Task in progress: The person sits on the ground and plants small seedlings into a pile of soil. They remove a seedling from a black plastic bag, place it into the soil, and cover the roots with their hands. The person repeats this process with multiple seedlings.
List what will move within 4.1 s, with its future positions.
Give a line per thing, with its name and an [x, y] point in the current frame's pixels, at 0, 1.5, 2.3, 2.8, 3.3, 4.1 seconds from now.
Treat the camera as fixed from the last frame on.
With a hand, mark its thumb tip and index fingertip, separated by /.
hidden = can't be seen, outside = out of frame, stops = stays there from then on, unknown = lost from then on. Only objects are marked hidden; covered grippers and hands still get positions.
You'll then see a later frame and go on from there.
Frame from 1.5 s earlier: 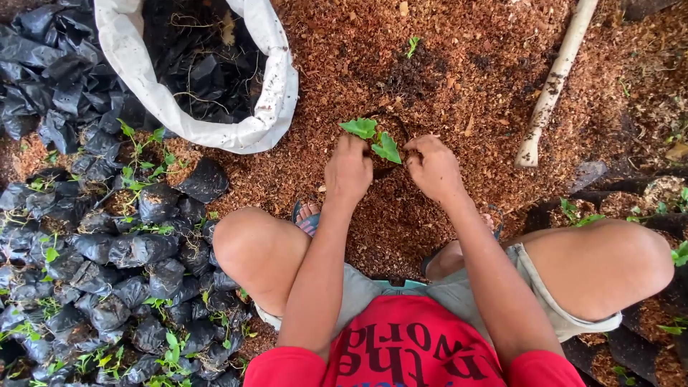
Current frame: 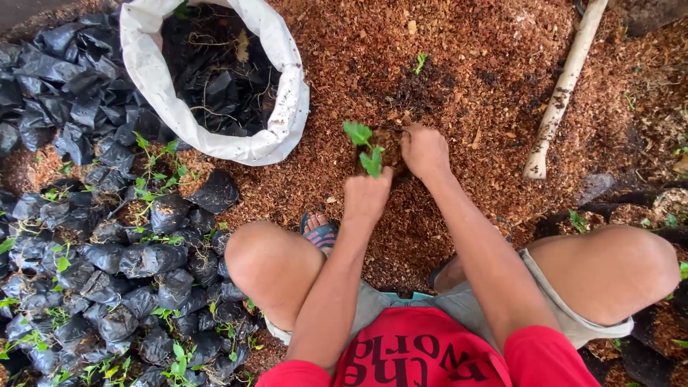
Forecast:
black planting bag with green seedling: [383, 151] [399, 161] [406, 161] [402, 159] [406, 157] [411, 162]
left hand: [378, 179]/[382, 176] [401, 193]/[404, 182] [379, 185]/[389, 175] [392, 184]/[402, 176] [391, 162]/[384, 153] [389, 172]/[387, 169]
right hand: [405, 138]/[407, 140] [428, 149]/[424, 144] [429, 163]/[429, 155] [423, 183]/[419, 185] [418, 162]/[427, 156] [413, 171]/[421, 163]

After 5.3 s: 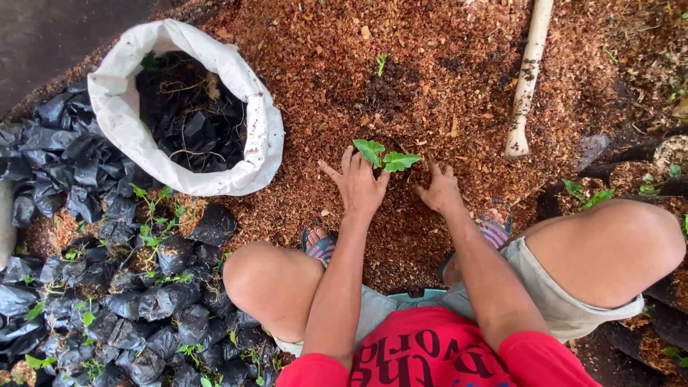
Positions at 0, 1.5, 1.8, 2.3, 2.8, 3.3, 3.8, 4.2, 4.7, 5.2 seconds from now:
left hand: [384, 171]/[372, 160] [381, 162]/[371, 161] [380, 166]/[371, 158] [377, 168]/[380, 152] [363, 158]/[371, 152] [362, 163]/[357, 156] [361, 170]/[347, 169] [378, 175]/[351, 156] [383, 175]/[371, 161] [375, 169]/[371, 160]
right hand: [414, 188]/[429, 168] [393, 172]/[379, 145] [394, 174]/[374, 148] [392, 173]/[386, 148] [424, 153]/[419, 134] [424, 136]/[396, 149] [432, 132]/[400, 142] [418, 173]/[433, 159] [413, 198]/[424, 179] [420, 192]/[425, 182]

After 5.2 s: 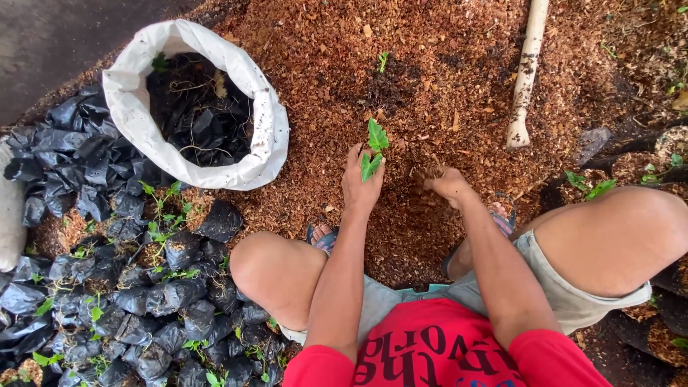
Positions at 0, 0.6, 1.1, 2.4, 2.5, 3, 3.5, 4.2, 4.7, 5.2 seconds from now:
left hand: [380, 164]/[376, 155] [374, 161]/[372, 153] [381, 167]/[372, 152] [373, 172]/[369, 158] [369, 174]/[369, 157] [372, 170]/[364, 137] [378, 176]/[381, 145] [363, 163]/[366, 144] [374, 165]/[378, 149] [371, 173]/[368, 135]
right hand: [425, 188]/[430, 178] [395, 163]/[401, 146] [391, 188]/[401, 159] [381, 200]/[375, 176] [386, 192]/[383, 170] [387, 174]/[390, 148] [389, 173]/[383, 145] [369, 204]/[369, 179] [386, 199]/[379, 176] [391, 161]/[387, 143]

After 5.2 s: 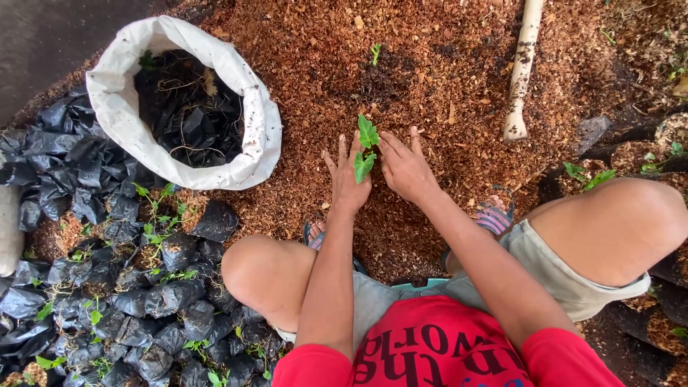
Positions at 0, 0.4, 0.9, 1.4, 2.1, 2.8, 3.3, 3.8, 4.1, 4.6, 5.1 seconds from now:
left hand: [363, 169]/[358, 131] [365, 163]/[356, 138] [363, 155]/[354, 150] [366, 169]/[362, 167] [377, 168]/[360, 155] [377, 161]/[368, 158] [375, 157]/[365, 157] [377, 159]/[365, 160] [379, 161]/[368, 160] stops
right hand: [382, 157]/[378, 139] [386, 160]/[378, 148] [383, 173]/[385, 166] [378, 180]/[377, 176] [400, 204]/[406, 176] [393, 156]/[384, 122] [393, 142]/[384, 132] [376, 196]/[379, 175] [384, 179]/[389, 151] [391, 154]/[397, 128] [379, 185]/[387, 156]

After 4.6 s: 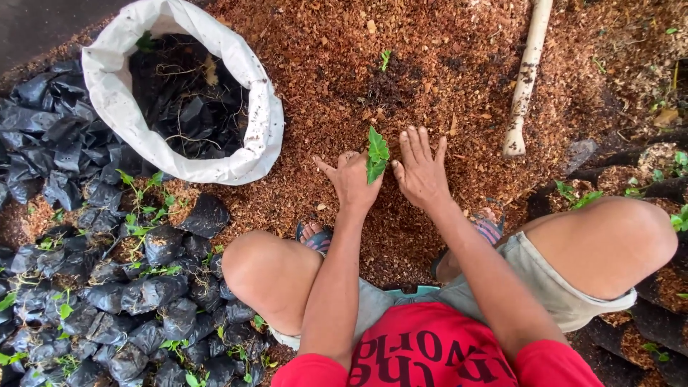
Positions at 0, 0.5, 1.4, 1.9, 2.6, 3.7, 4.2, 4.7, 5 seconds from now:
left hand: [383, 169]/[371, 159] [380, 168]/[370, 158] [382, 160]/[370, 155] [334, 159]/[339, 169] [359, 163]/[365, 159] [392, 166]/[382, 160] [384, 168]/[382, 166] [389, 169]/[386, 165] [391, 167]/[387, 163]
right hand: [396, 160]/[403, 134] [382, 189]/[391, 161] [400, 181]/[407, 162] [418, 130]/[398, 126] [424, 147]/[411, 145] [410, 200]/[414, 189] [419, 152]/[406, 129] [407, 173]/[391, 150] [402, 168]/[393, 147]

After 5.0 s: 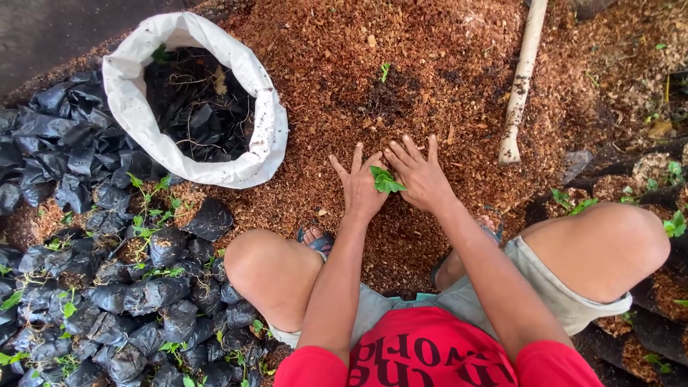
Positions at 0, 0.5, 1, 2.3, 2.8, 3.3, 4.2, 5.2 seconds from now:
black planting bag with green seedling: [387, 176] [387, 176] [387, 176] [372, 168] [379, 169] outside outside outside
left hand: [387, 172]/[383, 169] [384, 178]/[390, 151] [385, 185]/[382, 159] [350, 151]/[329, 142] [357, 143]/[353, 134] [387, 142]/[401, 142] [408, 152]/[417, 158] [410, 154]/[408, 151]
right hand: [398, 173]/[389, 153] [402, 184]/[403, 158] [386, 208]/[391, 183] [387, 178]/[391, 188] [408, 178]/[397, 180] outside outside outside

